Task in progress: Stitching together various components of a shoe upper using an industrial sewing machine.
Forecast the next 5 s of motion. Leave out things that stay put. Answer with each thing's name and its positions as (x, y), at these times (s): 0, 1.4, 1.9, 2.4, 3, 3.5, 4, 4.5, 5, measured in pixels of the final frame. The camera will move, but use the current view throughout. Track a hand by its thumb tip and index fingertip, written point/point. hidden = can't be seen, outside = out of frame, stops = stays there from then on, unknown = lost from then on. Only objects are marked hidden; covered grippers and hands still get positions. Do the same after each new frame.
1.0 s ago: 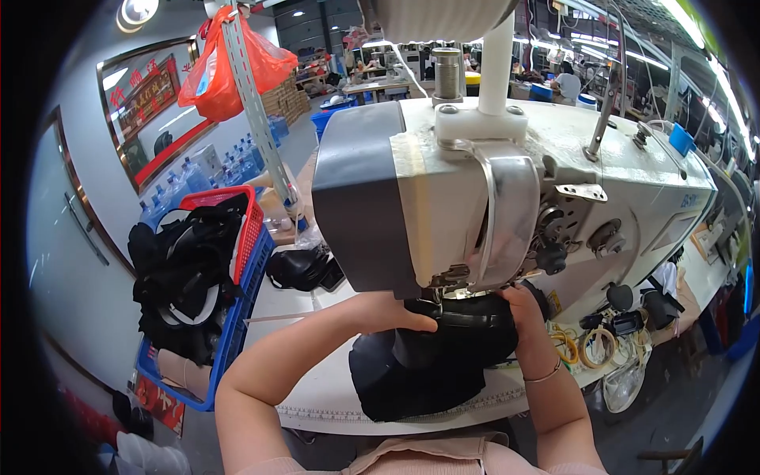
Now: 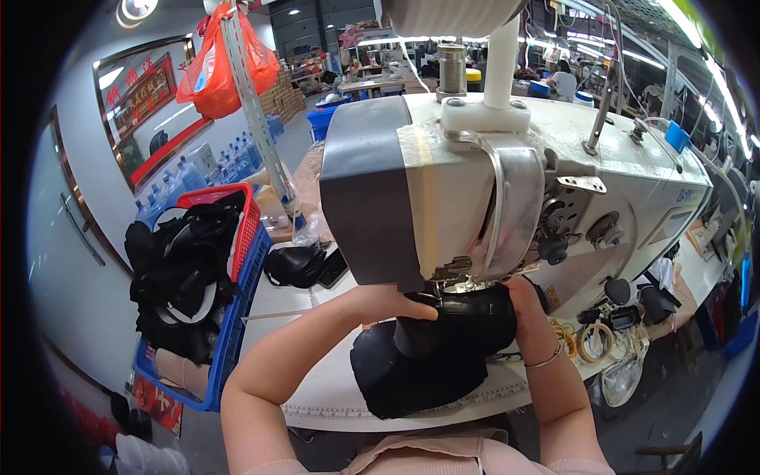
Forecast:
left hand: (432, 315)/(432, 277) (422, 311)/(418, 286) (428, 313)/(428, 272) (429, 313)/(430, 274) (425, 311)/(419, 294) (411, 312)/(411, 282) (437, 312)/(435, 285) stops
right hand: (491, 274)/(485, 271) (480, 248)/(479, 225) (473, 247)/(472, 225) (485, 254)/(485, 234) (470, 237)/(474, 212) (466, 240)/(467, 224) (490, 258)/(493, 239) (492, 267)/(499, 245) (525, 217)/(512, 214)

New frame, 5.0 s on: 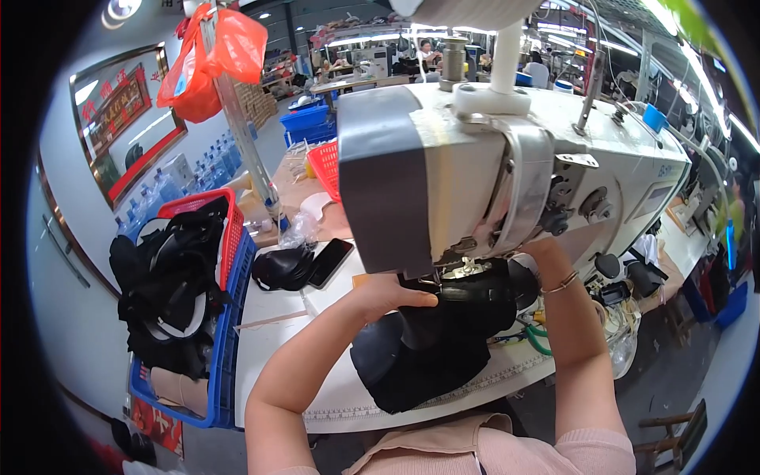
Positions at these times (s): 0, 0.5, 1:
left hand: (444, 305)/(440, 270) (439, 301)/(432, 267) (416, 303)/(417, 279)
right hand: (520, 204)/(507, 201) (469, 231)/(465, 200) (483, 240)/(486, 217)

